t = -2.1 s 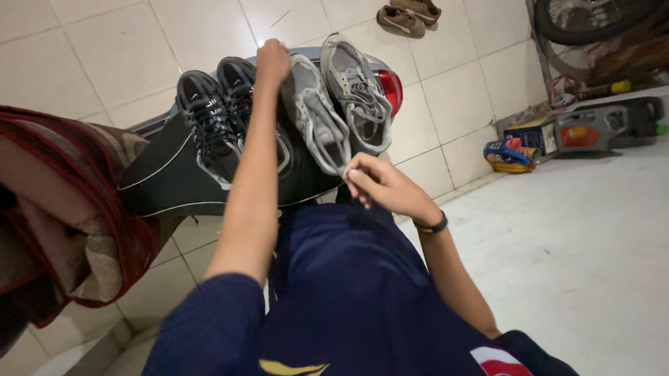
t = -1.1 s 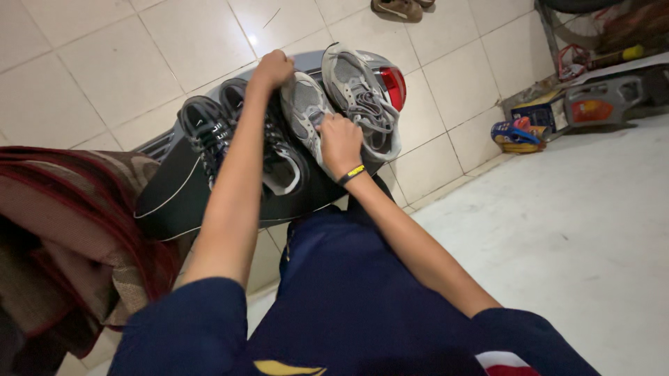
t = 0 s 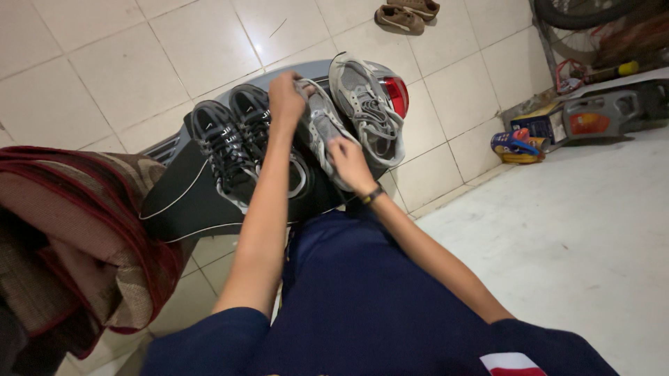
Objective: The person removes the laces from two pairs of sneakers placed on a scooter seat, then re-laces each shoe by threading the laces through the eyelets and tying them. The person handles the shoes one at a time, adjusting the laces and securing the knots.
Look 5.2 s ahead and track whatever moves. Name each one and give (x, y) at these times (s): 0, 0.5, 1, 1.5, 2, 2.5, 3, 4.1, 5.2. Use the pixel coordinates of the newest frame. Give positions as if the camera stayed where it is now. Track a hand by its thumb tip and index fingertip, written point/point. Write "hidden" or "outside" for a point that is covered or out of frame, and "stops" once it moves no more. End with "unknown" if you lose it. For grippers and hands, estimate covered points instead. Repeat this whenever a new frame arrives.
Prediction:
grey sneaker: (324, 125) (328, 130) (324, 138) (324, 138) (324, 138) (324, 138) (324, 138) (324, 138) (334, 144)
grey shoelace: (326, 127) (336, 149) (332, 155) (329, 155) (336, 158) (337, 155) (329, 154) (319, 135) (323, 128)
left hand: (312, 88)/(299, 79) (310, 85)/(300, 77) (308, 134)/(310, 138) (337, 171)/(346, 179) (346, 174)/(348, 181) (343, 180)/(345, 187) (268, 182)/(280, 193) (247, 99)/(266, 103) (309, 136)/(302, 135)
right hand: (331, 143)/(329, 152) (348, 187)/(352, 199) (346, 191)/(347, 198) (356, 188)/(359, 197) (358, 193)/(360, 202) (373, 165)/(375, 179) (480, 122)/(474, 146) (352, 62)/(346, 75) (344, 121)/(350, 118)

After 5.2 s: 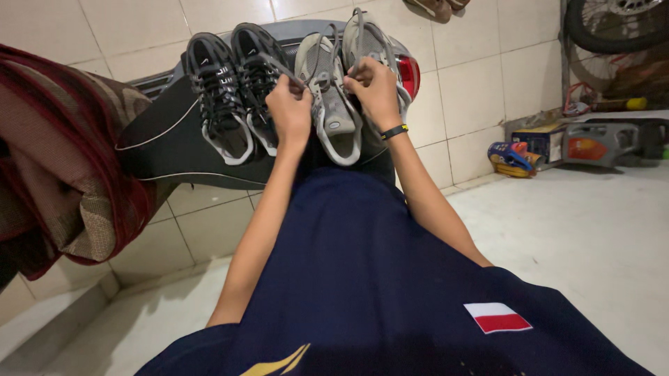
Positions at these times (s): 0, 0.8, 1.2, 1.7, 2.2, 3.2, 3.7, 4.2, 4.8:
grey sneaker: (330, 102) (331, 102) (330, 102) (323, 97) (324, 97) (317, 75) (329, 100) (314, 80) (317, 96)
grey shoelace: (323, 80) (326, 82) (324, 84) (318, 83) (321, 85) (314, 82) (319, 142) (313, 79) (309, 84)
left hand: (307, 87)/(299, 85) (315, 89)/(306, 83) (317, 91)/(304, 85) (311, 106)/(290, 76) (314, 101)/(299, 81) (329, 99)/(325, 93) (332, 99)/(326, 87) (318, 108)/(315, 84) (310, 111)/(303, 91)
right hand: (346, 79)/(352, 77) (345, 81)/(352, 78) (338, 83)/(351, 68) (340, 91)/(337, 79) (342, 90)/(342, 80) (331, 97)/(331, 96) (328, 198)/(319, 209) (324, 100)/(331, 104) (331, 119)/(336, 119)

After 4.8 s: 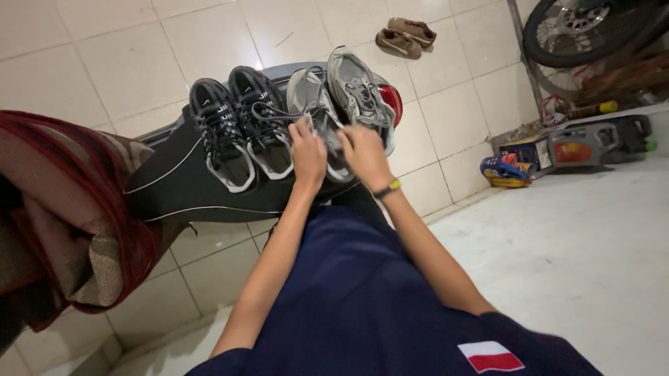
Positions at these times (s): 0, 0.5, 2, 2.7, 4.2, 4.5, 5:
grey sneaker: (322, 120) (309, 105) (324, 119) (326, 128) (326, 128) (321, 104) (322, 105)
grey shoelace: (314, 111) (301, 116) (330, 130) (349, 114) (320, 119) (326, 108) (330, 109)
left hand: (316, 135)/(308, 118) (310, 136)/(302, 129) (322, 133)/(314, 127) (291, 121)/(302, 134) (324, 128)/(324, 133) (343, 118)/(333, 117) (338, 122)/(334, 115)
right hand: (337, 138)/(340, 138) (312, 126)/(316, 128) (397, 173)/(402, 190) (602, 67)/(568, 100) unknown

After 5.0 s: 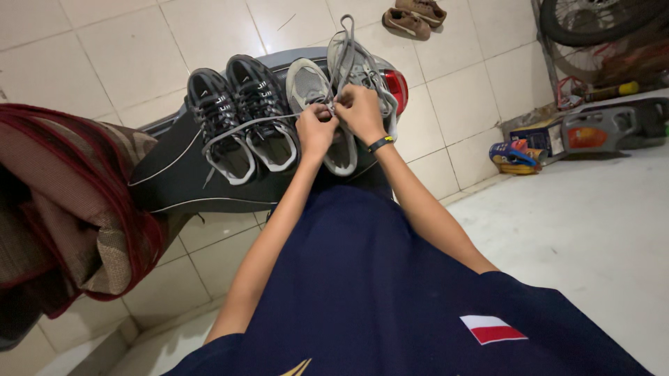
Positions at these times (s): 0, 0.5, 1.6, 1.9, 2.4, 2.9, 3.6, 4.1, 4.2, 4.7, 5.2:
grey sneaker: (316, 98) (312, 97) (315, 112) (315, 118) (313, 118) (313, 107) (317, 100) (324, 109) stops
grey shoelace: (324, 102) (320, 106) (312, 107) (311, 114) (309, 115) (313, 108) (315, 102) (318, 96) (319, 98) (318, 94) (291, 86)
left hand: (332, 116)/(329, 108) (328, 115)/(331, 124) (344, 164)/(340, 163) (318, 176)/(312, 175) (284, 121)/(271, 111) (326, 122)/(321, 117) (329, 118)/(322, 120) (309, 110)/(299, 100) (298, 110)/(287, 98) (252, 81)/(255, 94) (207, 45)/(224, 59)
right hand: (336, 104)/(339, 102) (339, 114)/(343, 112) (333, 111)/(337, 109) (329, 113)/(334, 111) (300, 142)/(304, 140) (331, 114)/(338, 105) (343, 109)/(347, 103) (375, 88)/(376, 91) (404, 78)/(403, 80) (357, 105)/(359, 87) (295, 133)/(289, 147)

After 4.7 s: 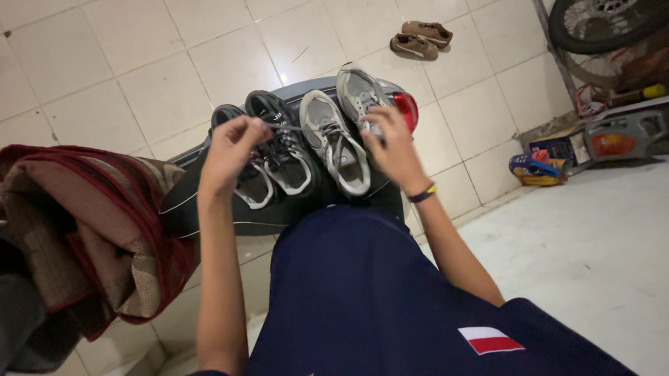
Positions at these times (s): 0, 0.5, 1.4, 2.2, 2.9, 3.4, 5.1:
grey sneaker: (334, 142) (334, 142) (325, 130) (328, 129) (336, 145) (330, 148) (326, 161)
grey shoelace: (326, 129) (300, 125) (328, 132) (329, 129) (332, 134) (339, 145) (326, 153)
left hand: (265, 123)/(269, 134) (224, 98)/(239, 108) (318, 141)/(315, 141) (319, 139)/(316, 139) (329, 151)/(303, 126) (323, 151)/(289, 128) (202, 178)/(193, 186)
right hand: (364, 136)/(364, 120) (306, 167)/(301, 180) (334, 146)/(330, 138) (332, 148)/(330, 138) (347, 145)/(350, 140) (591, 135)/(589, 130) unknown

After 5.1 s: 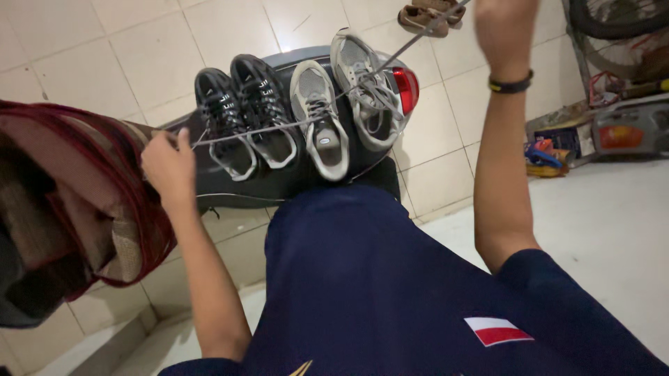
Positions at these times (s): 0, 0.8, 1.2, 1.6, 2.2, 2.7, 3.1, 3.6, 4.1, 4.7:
left hand: (188, 125)/(179, 134) (324, 156)/(322, 147) (325, 153)/(321, 137) (310, 125)/(295, 127) (227, 101)/(213, 106) (244, 98)/(227, 95) (330, 160)/(321, 138) (327, 164)/(322, 147) (328, 165)/(321, 150) (331, 139)/(330, 135)

